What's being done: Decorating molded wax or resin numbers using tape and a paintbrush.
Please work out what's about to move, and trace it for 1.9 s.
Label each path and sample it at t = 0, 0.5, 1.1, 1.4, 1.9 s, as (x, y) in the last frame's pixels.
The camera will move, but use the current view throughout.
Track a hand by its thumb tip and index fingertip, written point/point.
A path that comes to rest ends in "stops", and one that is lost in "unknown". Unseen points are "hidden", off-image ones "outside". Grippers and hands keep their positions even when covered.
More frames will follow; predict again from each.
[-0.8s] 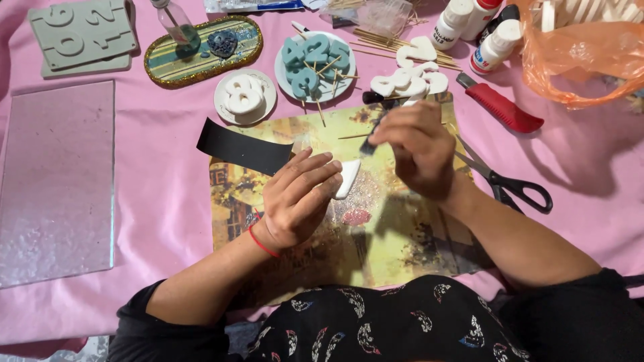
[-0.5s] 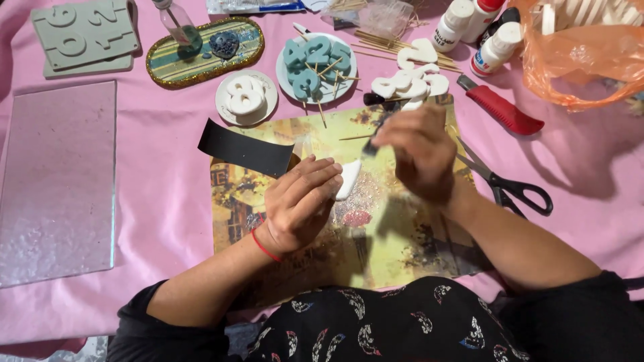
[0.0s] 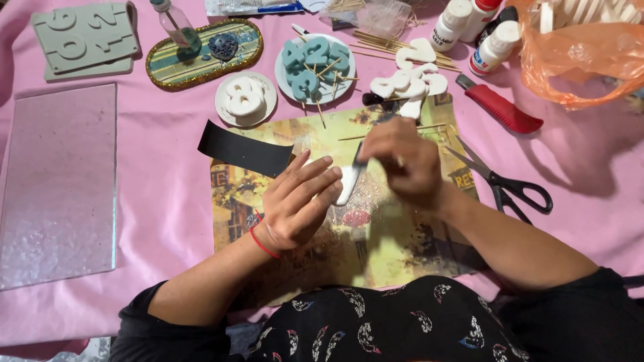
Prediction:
small folded piece of black sandpaper: (360, 156) (359, 165) (355, 187) (351, 196) (363, 160)
right hand: (366, 148)/(358, 156) (360, 164)/(359, 167) (383, 210)/(353, 188) (368, 185)/(345, 194) (380, 156)/(359, 158)

